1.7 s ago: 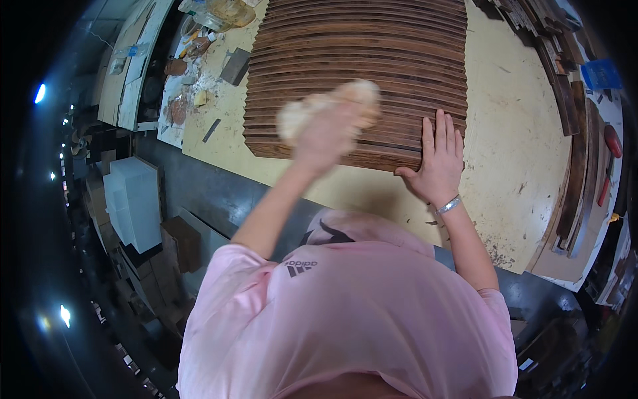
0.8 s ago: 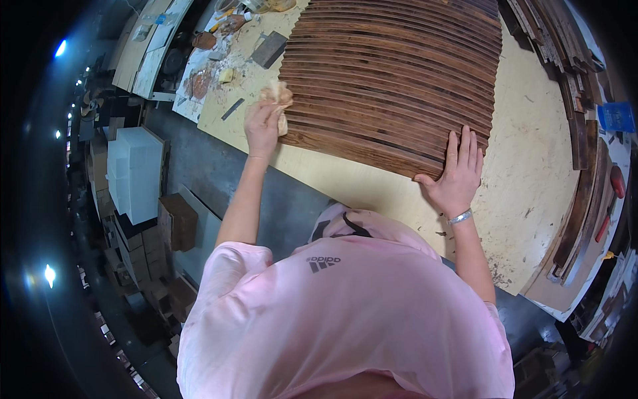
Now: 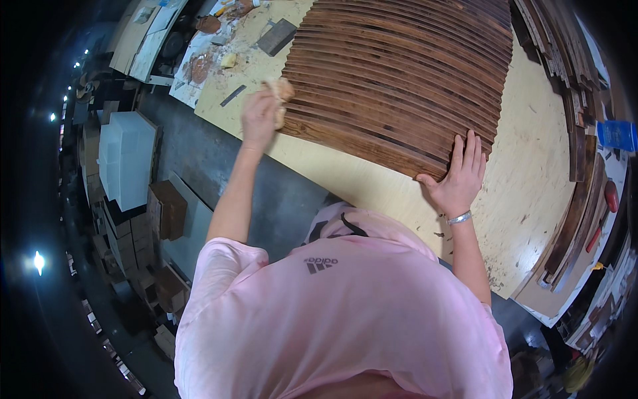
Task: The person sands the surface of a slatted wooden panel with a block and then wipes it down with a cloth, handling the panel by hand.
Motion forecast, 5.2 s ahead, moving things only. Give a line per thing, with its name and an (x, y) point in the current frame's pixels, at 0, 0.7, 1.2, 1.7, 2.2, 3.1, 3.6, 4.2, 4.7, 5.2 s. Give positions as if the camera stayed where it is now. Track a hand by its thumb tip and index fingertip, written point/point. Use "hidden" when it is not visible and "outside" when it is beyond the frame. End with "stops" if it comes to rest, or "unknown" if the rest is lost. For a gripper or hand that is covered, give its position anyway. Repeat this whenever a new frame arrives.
stained cream wiping cloth: (279, 100) (241, 99) stops
small yellow sanding block: (228, 60) (228, 60) (230, 60) (231, 60) (232, 59) (312, 104) (311, 92) (337, 84) (333, 96) (326, 90)
left hand: (276, 104)/(275, 100) (307, 100)/(299, 95) (242, 62)/(243, 58) (245, 60)/(246, 56) (235, 66)/(231, 58) (307, 104)/(317, 103) (294, 99)/(303, 103) (316, 96)/(324, 99) (315, 102)/(320, 105) (299, 96)/(305, 101)
right hand: (414, 172)/(460, 135) (432, 154)/(463, 134) (444, 158)/(469, 137) (444, 158)/(471, 137) (447, 158)/(472, 137) (444, 156)/(469, 137) stops

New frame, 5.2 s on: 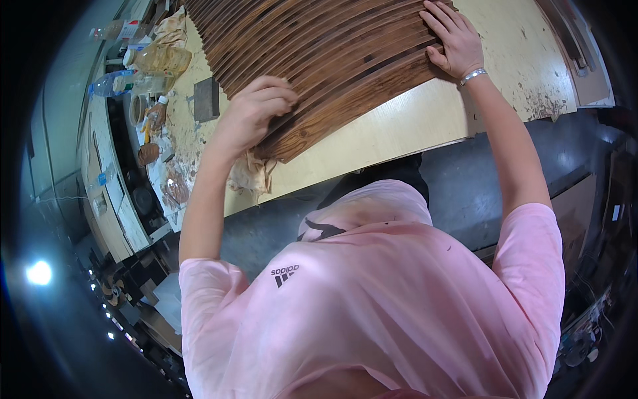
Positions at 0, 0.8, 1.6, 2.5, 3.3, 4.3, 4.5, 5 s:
stained cream wiping cloth: (251, 170) (251, 170) (318, 86) (310, 92) (287, 96) outside outside outside
small yellow sanding block: (286, 88) (195, 154) stops
dark slatted wooden panel: (307, 35) (307, 35) (307, 35) (307, 35) (305, 14) (322, 1) (326, 9) (330, 20)
left hand: (269, 114)/(280, 111) (193, 158)/(199, 150) (370, 100)/(353, 61) (330, 107)/(324, 82) (334, 100)/(320, 85) outside outside outside
right hand: (425, 46)/(428, 12) (426, 42)/(423, 9) (425, 43)/(423, 11) (423, 49)/(420, 17) outside outside outside outside

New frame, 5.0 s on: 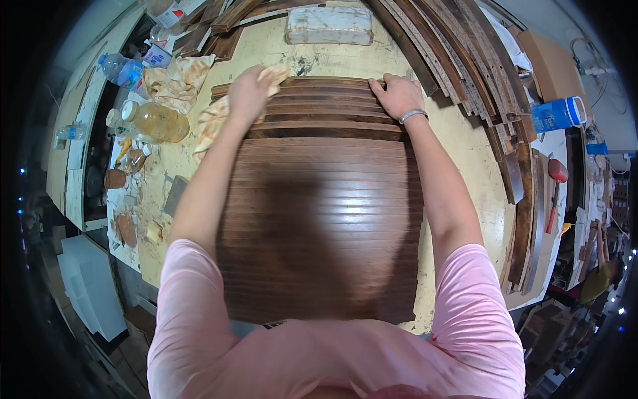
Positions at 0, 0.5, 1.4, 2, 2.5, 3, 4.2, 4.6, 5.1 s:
stained cream wiping cloth: (234, 102) (215, 108) (298, 112) (247, 101) (255, 79) (255, 79) (240, 95) (347, 48) (220, 152)
white wrapped brick: (329, 26) (329, 26) (329, 26) (329, 26) (333, 27) (332, 55) (326, 56) stops
left hand: (279, 76)/(276, 67) (228, 89)/(224, 84) (314, 92)/(317, 75) (246, 102)/(244, 94) (338, 21)/(325, 6) (339, 61)/(326, 37) (230, 83)/(223, 68) (336, 35)/(336, 49) (215, 140)/(221, 143)
right hand: (373, 84)/(387, 89) (372, 82)/(387, 87) (370, 99)/(390, 72) (380, 94)/(390, 76) (377, 99)/(389, 80) (381, 99)/(393, 81) (404, 100)/(421, 86) stops

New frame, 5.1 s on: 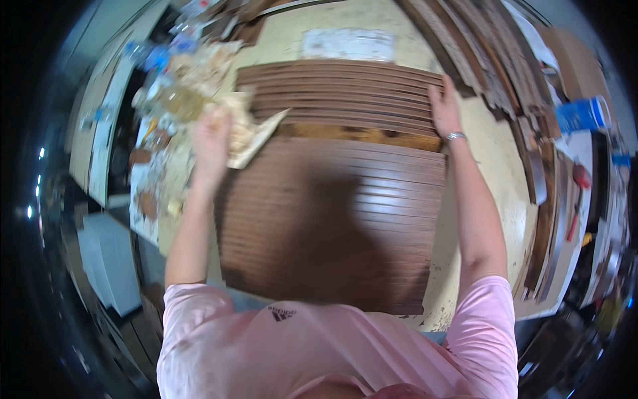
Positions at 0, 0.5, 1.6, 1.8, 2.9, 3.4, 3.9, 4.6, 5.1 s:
stained cream wiping cloth: (241, 128) (337, 204) stops
small yellow sanding block: (173, 207) (170, 205) (384, 58) (353, 46) (403, 62) (379, 57) (333, 51) (255, 84) (238, 103)
left hand: (237, 116)/(243, 120) (169, 197)/(166, 194) (376, 59)/(384, 52) (351, 53)/(352, 39) (396, 66)/(397, 50) (375, 62)/(369, 48) (328, 55)/(325, 42) (254, 85)/(244, 72) (238, 105)/(229, 91)
right hand: (432, 87)/(447, 75) (440, 83)/(450, 72) (427, 89)/(444, 76) (409, 75)/(432, 54) (420, 72)/(420, 77) (422, 71)/(422, 76) (423, 72)/(423, 76) (441, 65)/(431, 68) (449, 87)/(447, 84)

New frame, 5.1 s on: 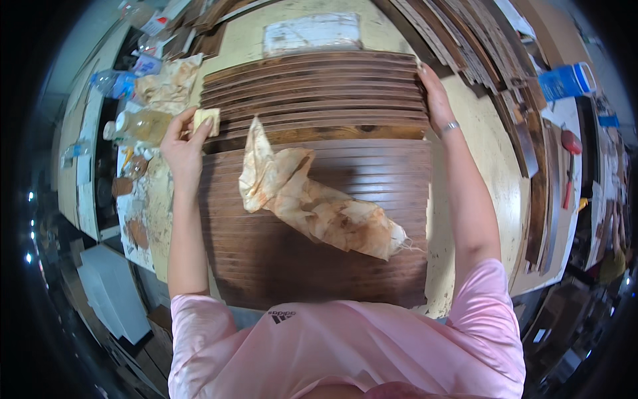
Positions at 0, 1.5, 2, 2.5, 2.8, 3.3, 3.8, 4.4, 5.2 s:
stained cream wiping cloth: (314, 204) (259, 75) (209, 87) (234, 80) (330, 55) (334, 55) (362, 53) (332, 47) (308, 53)
small yellow sanding block: (206, 122) (159, 207) stops
left hand: (208, 122)/(197, 109) (275, 81)/(287, 68) (230, 83)/(231, 77) (260, 75)/(256, 72) (377, 65)/(375, 61) (382, 63)/(384, 60) (412, 65)/(409, 59) (378, 56)/(378, 54) (354, 56)/(355, 49)
right hand: (423, 69)/(422, 66) (373, 78)/(395, 49) stops

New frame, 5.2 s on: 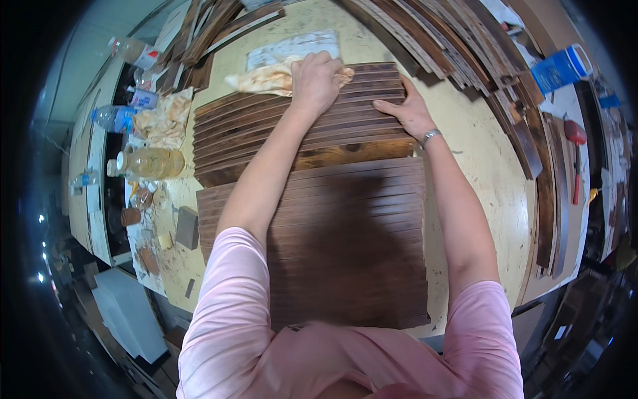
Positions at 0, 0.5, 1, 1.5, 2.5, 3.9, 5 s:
stained cream wiping cloth: (287, 79) (198, 101) (344, 93) (326, 92) (289, 102) (217, 153) (253, 136)
left hand: (332, 74)/(332, 68) (178, 99)/(187, 92) (354, 95)/(368, 81) (334, 90)/(348, 84) (287, 93)/(287, 89) (225, 155)/(221, 151) (287, 129)/(284, 125)
right hand: (372, 104)/(395, 76) (373, 104)/(396, 76) (375, 103)/(397, 75) (370, 104)/(389, 74) (371, 104)/(394, 74) (374, 104)/(393, 67) (353, 122)/(370, 78)

